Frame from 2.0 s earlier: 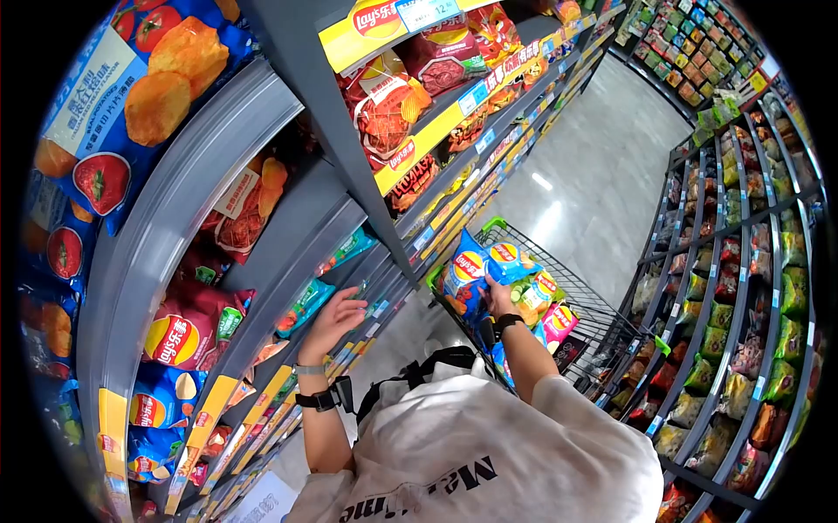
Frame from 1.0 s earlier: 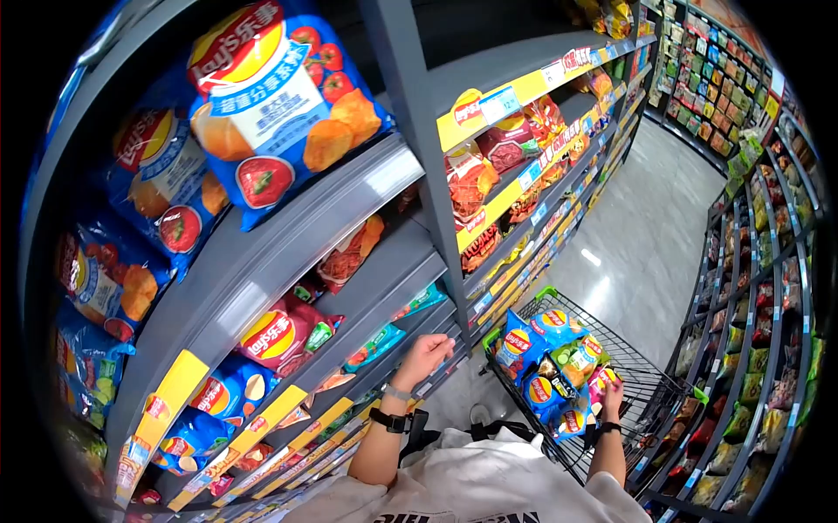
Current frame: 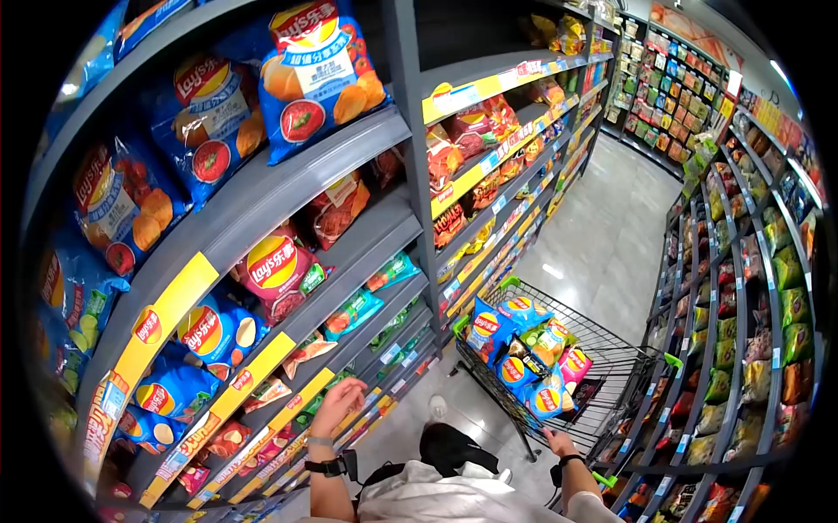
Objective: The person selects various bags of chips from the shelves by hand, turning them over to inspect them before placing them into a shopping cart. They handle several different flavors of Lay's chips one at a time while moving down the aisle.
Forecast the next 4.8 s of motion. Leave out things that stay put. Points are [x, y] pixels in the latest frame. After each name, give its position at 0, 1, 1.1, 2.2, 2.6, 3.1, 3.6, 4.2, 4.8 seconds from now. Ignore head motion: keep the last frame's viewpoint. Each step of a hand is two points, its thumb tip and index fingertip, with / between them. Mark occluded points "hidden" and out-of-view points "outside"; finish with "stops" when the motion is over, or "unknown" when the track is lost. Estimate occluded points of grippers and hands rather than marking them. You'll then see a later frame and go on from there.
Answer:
wire shopping cart with green corners: [563, 369] [593, 340] [597, 336] [611, 269] [612, 248] [613, 227] [617, 204] [625, 189] [627, 190]
left hand: [359, 384]/[366, 385] [483, 316]/[485, 319] [501, 305]/[502, 308] [569, 201]/[569, 205] [566, 168]/[566, 171] [570, 150]/[570, 155] [581, 134]/[580, 137] [592, 111]/[592, 113] [587, 105]/[587, 106]
right hand: [543, 426]/[548, 433] [572, 382]/[582, 392] [574, 378]/[585, 387] [610, 297]/[617, 313] [615, 271]/[623, 290] [619, 248]/[627, 266] [627, 223]/[635, 239] [633, 205]/[639, 218] [634, 204]/[639, 215]

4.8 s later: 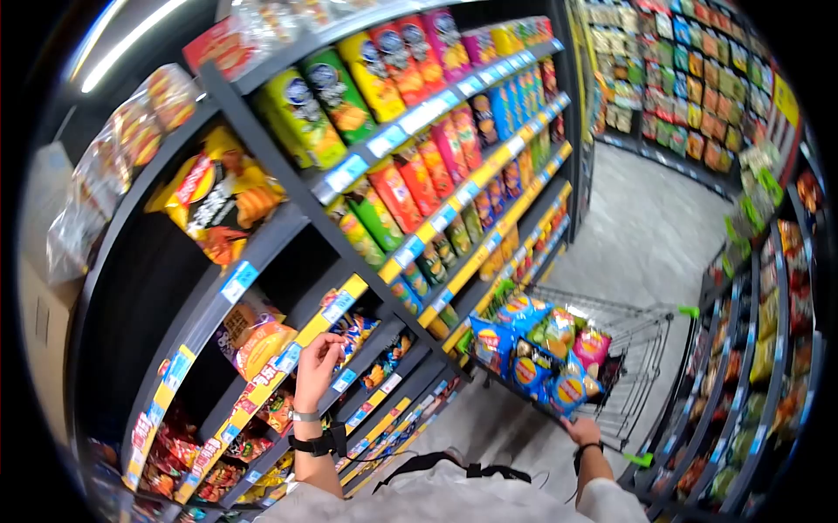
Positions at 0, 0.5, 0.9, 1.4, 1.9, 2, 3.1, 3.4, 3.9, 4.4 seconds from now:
yellow and black Lay's wavy chips bag: [216, 196] [216, 196] [208, 203] [183, 258] [307, 280] [325, 280] [497, 312] [501, 324] [506, 325] [516, 310]
left hand: [337, 343]/[341, 340] [198, 299]/[199, 298] [196, 247]/[190, 248] [145, 295]/[149, 304] [253, 328]/[249, 330] [269, 324]/[265, 326] [462, 361]/[470, 324] [465, 367]/[472, 341] [467, 372]/[474, 347] [462, 342]/[469, 324]
right hand: [561, 416]/[576, 425] [530, 388]/[537, 371] [406, 305]/[403, 281] [325, 273]/[323, 247] [320, 319]/[335, 269] [333, 327]/[350, 270] [502, 370]/[526, 321] [504, 381]/[529, 334] [504, 386]/[531, 340] [502, 358]/[519, 324]

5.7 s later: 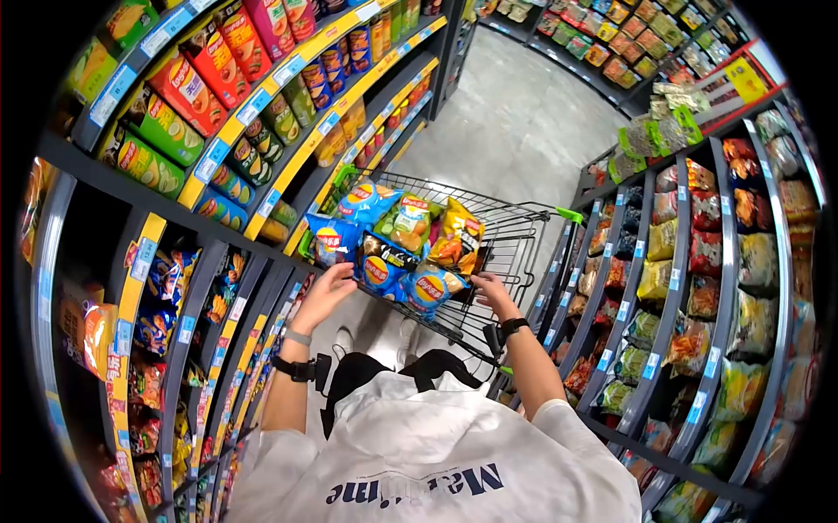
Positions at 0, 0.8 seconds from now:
left hand: [353, 283]/[352, 263] [147, 376]/[140, 364]
right hand: [470, 273]/[478, 272] [285, 261]/[283, 250]

